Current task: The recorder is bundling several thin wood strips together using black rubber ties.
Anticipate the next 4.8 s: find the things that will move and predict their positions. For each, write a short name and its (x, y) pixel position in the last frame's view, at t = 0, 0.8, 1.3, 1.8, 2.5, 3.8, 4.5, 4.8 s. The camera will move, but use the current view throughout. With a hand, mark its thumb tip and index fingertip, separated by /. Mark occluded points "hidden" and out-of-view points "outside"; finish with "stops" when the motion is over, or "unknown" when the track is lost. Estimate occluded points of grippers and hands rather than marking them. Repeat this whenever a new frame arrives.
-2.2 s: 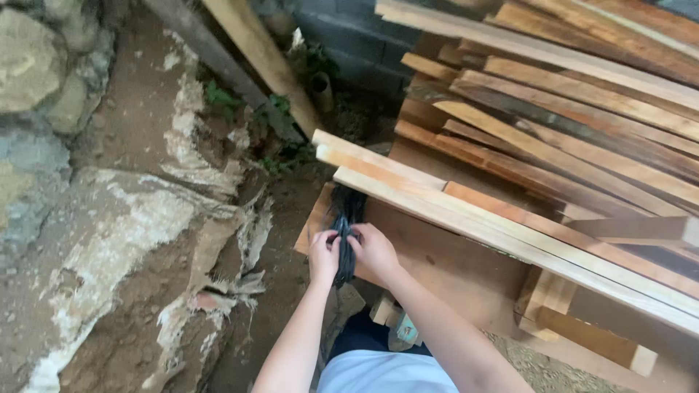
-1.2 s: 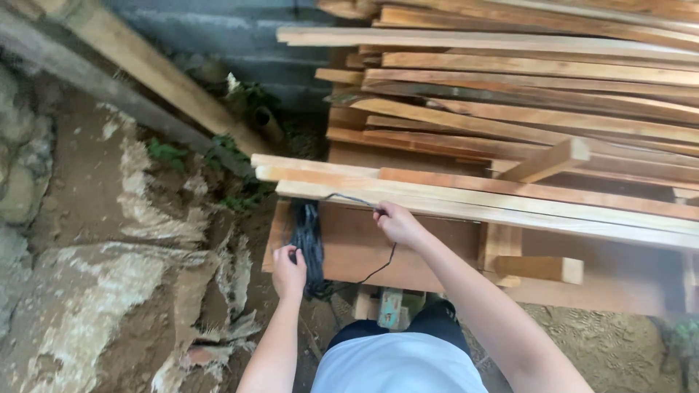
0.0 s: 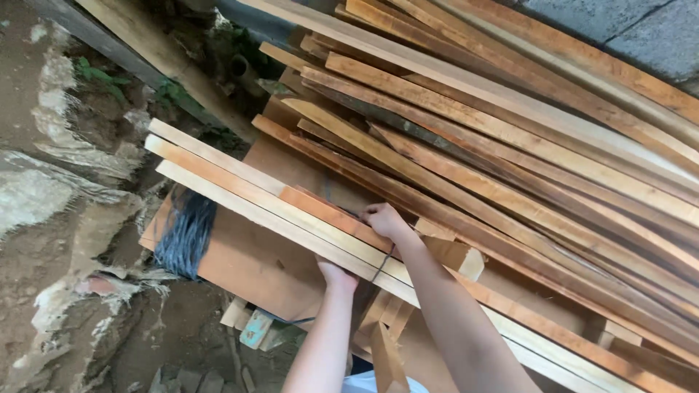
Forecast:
black rubber tie: (384, 260) (382, 283) (372, 277) (348, 268) (373, 203) (375, 231) (381, 236) (379, 237)
left hand: (328, 246)/(341, 246) (353, 280)/(354, 280) (351, 299)/(350, 297) (329, 313)/(335, 299) (380, 249)/(383, 246) (387, 252)/(383, 252) (386, 241)/(382, 231) (385, 240)/(383, 238)
right hand: (363, 216)/(360, 216) (386, 236)/(372, 225) (390, 259)/(387, 253) (386, 226)/(381, 238) (378, 209)/(370, 220) (382, 233)/(380, 230) (392, 228)/(389, 237) (392, 227)/(394, 225)

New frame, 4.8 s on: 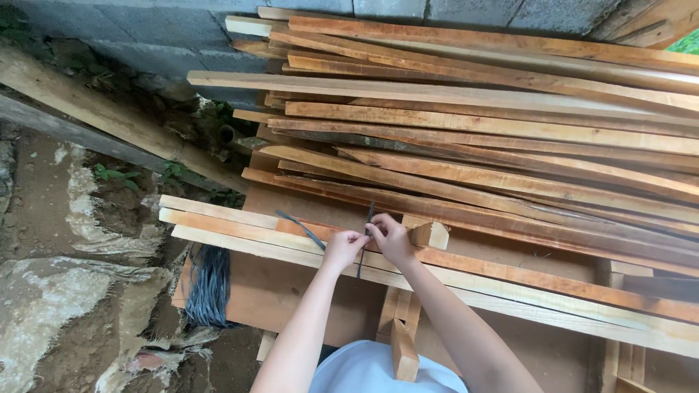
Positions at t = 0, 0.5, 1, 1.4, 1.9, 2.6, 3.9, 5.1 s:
black rubber tie: (362, 239) (361, 246) (361, 246) (362, 246) (366, 240) (371, 238) (370, 253) (373, 247)
left hand: (368, 240)/(367, 239) (364, 243)/(364, 241) (363, 243)/(363, 240) (363, 242)/(362, 239) (366, 237)/(356, 253) (366, 252)/(366, 270) (370, 260)/(371, 275) (372, 262)/(369, 282)
right hand: (369, 227)/(370, 224) (375, 241)/(371, 241) (374, 244)/(369, 240) (367, 247)/(370, 242) (368, 228)/(371, 241) (372, 213)/(372, 222) (374, 213)/(375, 227) (369, 226)/(381, 230)

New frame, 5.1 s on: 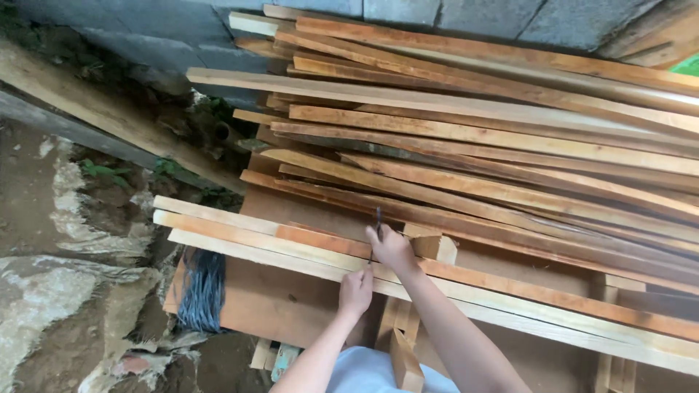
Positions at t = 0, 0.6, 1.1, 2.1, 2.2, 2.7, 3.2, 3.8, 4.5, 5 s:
left hand: (370, 270)/(367, 290) (369, 267)/(364, 291) (366, 230)/(365, 241) (360, 269)/(362, 290) stops
right hand: (368, 232)/(378, 237) (373, 233)/(371, 241) (375, 251)/(379, 252) (369, 244)/(373, 249) (369, 243)/(373, 251) (370, 239)/(375, 245) (375, 251)/(373, 244) (378, 250)/(373, 243) (375, 246)/(375, 243) (369, 233)/(372, 240)

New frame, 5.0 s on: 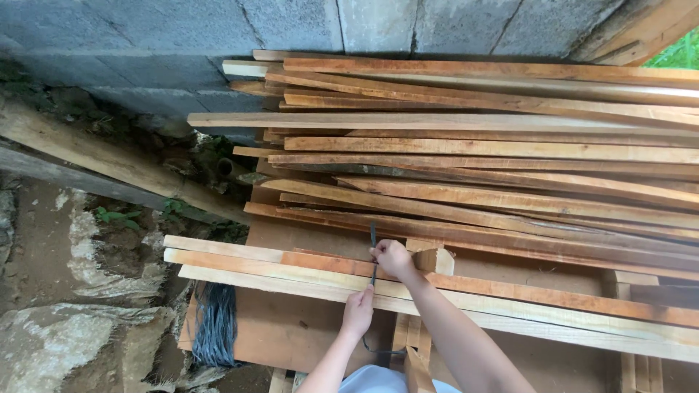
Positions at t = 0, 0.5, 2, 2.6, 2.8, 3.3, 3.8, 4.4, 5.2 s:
left hand: (369, 288)/(372, 308) (352, 257)/(352, 259) (367, 257)/(367, 258) (370, 261)/(370, 260) (363, 258)/(362, 256) (364, 242)/(359, 245) (366, 235)/(368, 240) (371, 235)/(369, 240) (372, 256)/(373, 257)
right hand: (372, 251)/(376, 257) (372, 253)/(375, 253) (377, 262)/(375, 261) (383, 261)/(386, 265) (393, 278)/(391, 281) (386, 269)/(388, 268) (383, 283)/(379, 290) (371, 256)/(368, 255) (373, 238)/(372, 240)

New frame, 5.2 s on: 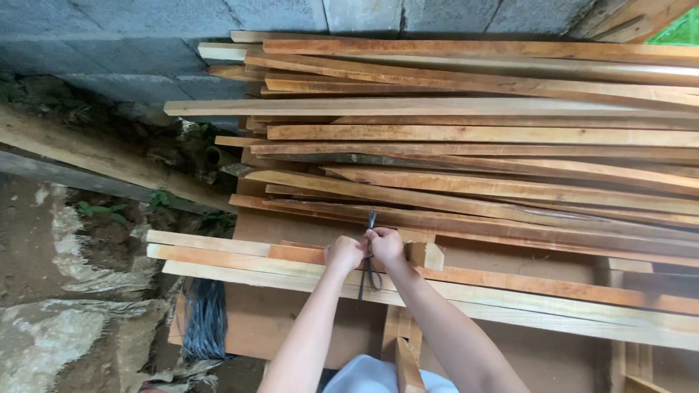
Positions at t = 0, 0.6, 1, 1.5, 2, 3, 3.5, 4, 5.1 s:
black rubber tie: (367, 260) (359, 277) stops
black rubber tie: hidden hidden hidden hidden hidden hidden hidden (217, 328) (285, 309)
bundle of thin wood strips: (474, 295) (483, 295) (484, 294) (453, 288) (452, 273) stops
left hand: (363, 251)/(364, 251) (366, 298)/(354, 272) (363, 307)/(352, 277) (290, 325)/(289, 313) (206, 339)/(202, 333) (227, 327)/(225, 324) (223, 331)/(218, 327) (223, 328)/(217, 327) (212, 330)/(199, 326)
right hand: (364, 231)/(364, 234) (371, 301)/(376, 261) (367, 298)/(372, 256) (335, 278)/(338, 253) (231, 340)/(234, 329) (240, 317)/(246, 309) (229, 319)/(232, 317) (216, 331)/(230, 324) (271, 302)/(269, 297)

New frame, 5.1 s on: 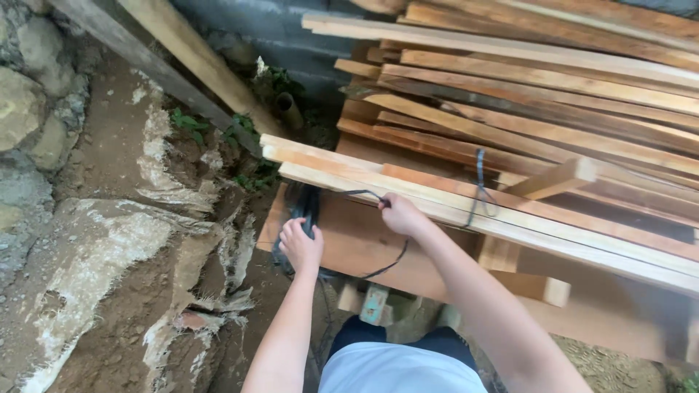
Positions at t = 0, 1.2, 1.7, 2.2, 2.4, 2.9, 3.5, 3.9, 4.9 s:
black rubber tie: (395, 221) outside (672, 270) (670, 263) (674, 265) (689, 266) (687, 269) outside (685, 319)
bundle of thin wood strips: (557, 231) (581, 255) (568, 258) (573, 258) (580, 261) (591, 260) (601, 262) (611, 267) (611, 267)
left hand: (315, 229)/(305, 222) (606, 289)/(595, 254) (614, 302)/(633, 254) (620, 304)/(637, 255) (620, 309)/(639, 259) (616, 304)/(642, 259) (617, 306)/(644, 263) outside/(679, 281) (685, 356)/(670, 353)
right hand: (385, 211)/(379, 209) outside/(674, 304) (680, 285)/(684, 267) (677, 275)/(676, 266) (680, 275)/(677, 268) (694, 277)/(695, 266) (691, 275)/(687, 269) outside (693, 313)/(678, 304)

